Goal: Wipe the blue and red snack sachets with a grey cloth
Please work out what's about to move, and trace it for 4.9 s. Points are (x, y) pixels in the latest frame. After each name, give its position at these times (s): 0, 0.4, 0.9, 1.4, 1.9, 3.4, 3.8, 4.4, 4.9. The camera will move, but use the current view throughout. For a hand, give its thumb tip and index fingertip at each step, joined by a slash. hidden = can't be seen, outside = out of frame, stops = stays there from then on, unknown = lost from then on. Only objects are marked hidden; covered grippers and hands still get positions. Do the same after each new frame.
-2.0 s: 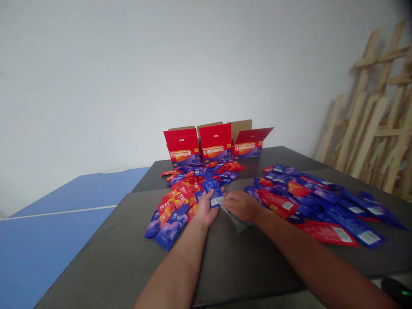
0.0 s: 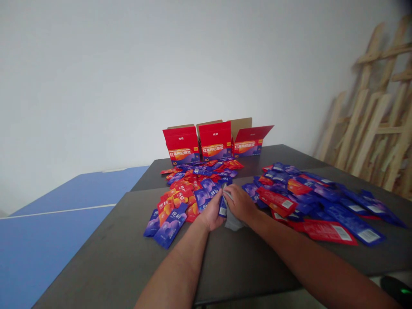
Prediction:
grey cloth: (234, 221) (238, 208) (227, 225) (232, 214) (233, 219) (233, 226) stops
blue snack sachet: (223, 203) (224, 198) (220, 191) (225, 201) (213, 194) hidden hidden hidden hidden
blue snack sachet: (203, 199) (203, 199) (203, 199) (203, 199) (203, 199) (203, 199) (203, 199) (200, 203) (228, 187)
left hand: (223, 190)/(235, 195) (220, 188)/(230, 194) (221, 189)/(232, 198) (227, 193)/(233, 202) (211, 188)/(221, 190) (231, 206)/(230, 195) unknown
right hand: (225, 194)/(222, 193) (236, 183)/(235, 181) (219, 208)/(215, 208) (235, 185)/(232, 184) (229, 193)/(228, 194) (257, 182)/(258, 174) (206, 207)/(204, 190) (200, 202)/(194, 190) (234, 185)/(232, 183)

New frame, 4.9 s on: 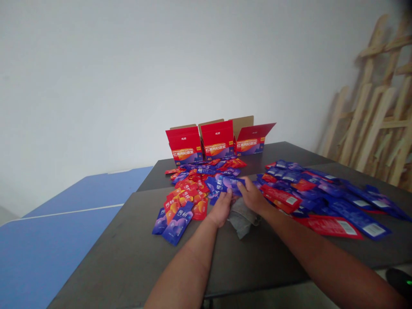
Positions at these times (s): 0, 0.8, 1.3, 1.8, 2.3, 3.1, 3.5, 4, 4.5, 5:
grey cloth: (243, 218) (242, 217) (237, 228) (243, 212) (242, 202) (244, 206) (246, 206) (248, 217) (247, 205) (244, 211)
blue snack sachet: (234, 185) (217, 190) (225, 189) (232, 199) (225, 191) (233, 198) (225, 194) (227, 198) (227, 195) (222, 189)
left hand: (231, 191)/(235, 190) (207, 183)/(218, 182) (217, 185)/(231, 191) (227, 189)/(237, 194) (218, 185)/(227, 193) (231, 199)/(236, 195) (216, 190)/(224, 186) (221, 190)/(228, 189) (218, 189)/(228, 187) (218, 187)/(217, 183)
right hand: (238, 183)/(236, 181) (232, 197)/(231, 193) (223, 212)/(220, 208) (234, 190)/(231, 189) (239, 185)/(236, 182) (239, 180)/(238, 184) (238, 184)/(237, 181) (231, 195)/(227, 192) (241, 182)/(240, 181) (234, 189)/(234, 188)

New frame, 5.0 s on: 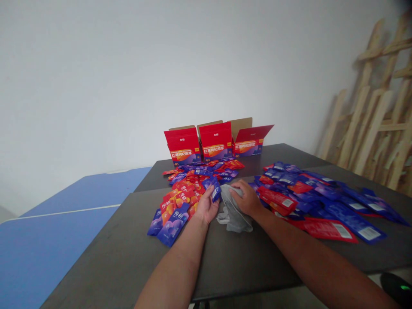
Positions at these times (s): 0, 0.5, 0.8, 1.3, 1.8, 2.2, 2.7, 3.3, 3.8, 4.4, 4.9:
grey cloth: (234, 213) (238, 227) (241, 222) (239, 207) (235, 222) (235, 222) (237, 213) (234, 217) (232, 219) (237, 210) (229, 224)
blue snack sachet: (216, 191) (218, 193) (223, 198) (222, 195) (216, 194) (213, 193) (222, 201) (217, 195) (219, 197) (224, 201) (217, 192)
left hand: (215, 188)/(214, 184) (216, 188)/(218, 183) (223, 192)/(225, 186) (219, 191)/(220, 185) (213, 187)/(223, 187) (208, 185)/(220, 186) (220, 189)/(229, 192) (213, 187)/(223, 188) (216, 187)/(227, 192) (223, 190)/(234, 194) (214, 187)/(223, 195)
right hand: (231, 190)/(230, 189) (224, 207)/(223, 207) (228, 195)/(227, 196) (240, 181)/(240, 182) (220, 210)/(217, 208) (223, 209)/(215, 206) (228, 195)/(221, 189) (225, 202)/(219, 199) (220, 204)/(215, 201) (234, 186)/(232, 184) (218, 210)/(213, 207)

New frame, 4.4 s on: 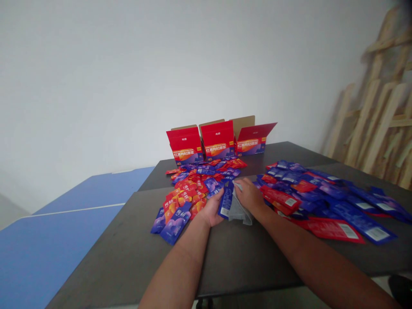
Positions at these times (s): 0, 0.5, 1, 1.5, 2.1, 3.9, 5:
grey cloth: (239, 209) (231, 223) (240, 209) (236, 222) stops
blue snack sachet: (226, 200) (219, 191) (223, 199) (216, 193) hidden hidden hidden
blue snack sachet: (212, 185) (212, 185) (212, 185) (212, 185) (212, 185) hidden (226, 192)
left hand: (225, 190)/(235, 193) (216, 186)/(225, 194) (220, 188)/(232, 190) (209, 185)/(219, 184) (217, 186)/(225, 184) (234, 200)/(236, 191) (221, 187)/(229, 189)
right hand: (236, 185)/(234, 183) (220, 209)/(215, 206) (237, 186)/(235, 183) (224, 204)/(222, 191) (255, 177)/(249, 173) unknown

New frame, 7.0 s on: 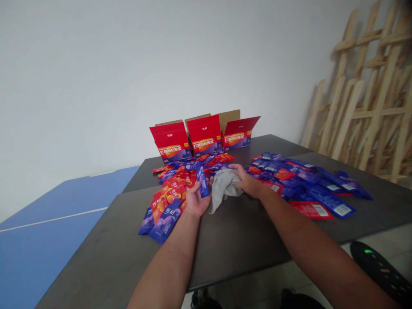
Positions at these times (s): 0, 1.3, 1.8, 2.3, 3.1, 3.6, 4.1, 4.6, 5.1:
grey cloth: (225, 186) (248, 199) (223, 207) (226, 208) (227, 206) (229, 200) (234, 196) (223, 211) (232, 199)
blue snack sachet: (203, 181) (207, 182) (206, 186) (212, 189) (205, 189) (213, 195) (211, 191) (208, 194) (214, 196)
left hand: (201, 182)/(203, 179) (205, 182)/(207, 174) (204, 180)/(214, 178) (210, 181)/(219, 181) (201, 179)/(212, 179) (212, 182)/(224, 186) (206, 180)/(217, 182) (211, 183)/(218, 189) (215, 184)/(220, 193)
right hand: (230, 183)/(227, 168) (235, 172)/(235, 172) (216, 197)/(210, 188) (220, 193)/(213, 188) (219, 196)/(210, 192) (217, 192)/(212, 183) (224, 180)/(223, 173) (212, 202)/(204, 193) (223, 181)/(223, 175)

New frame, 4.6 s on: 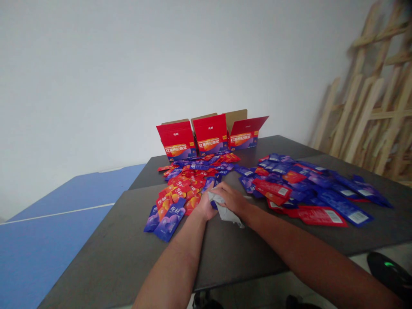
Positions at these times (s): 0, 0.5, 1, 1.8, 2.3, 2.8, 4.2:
grey cloth: (228, 212) (237, 200) (239, 198) (233, 207) (238, 197) (229, 207) (224, 211)
left hand: (216, 183)/(224, 189) (220, 184)/(225, 193) (210, 182)/(212, 179) (213, 180)/(223, 180) (216, 182)/(225, 184) (210, 179)/(224, 184) (206, 179)/(225, 186)
right hand: (217, 202)/(209, 193) (228, 181)/(229, 175) (230, 178)/(230, 173) (221, 192)/(219, 187) (230, 178)/(231, 174) (217, 195)/(214, 188) (213, 202)/(209, 193)

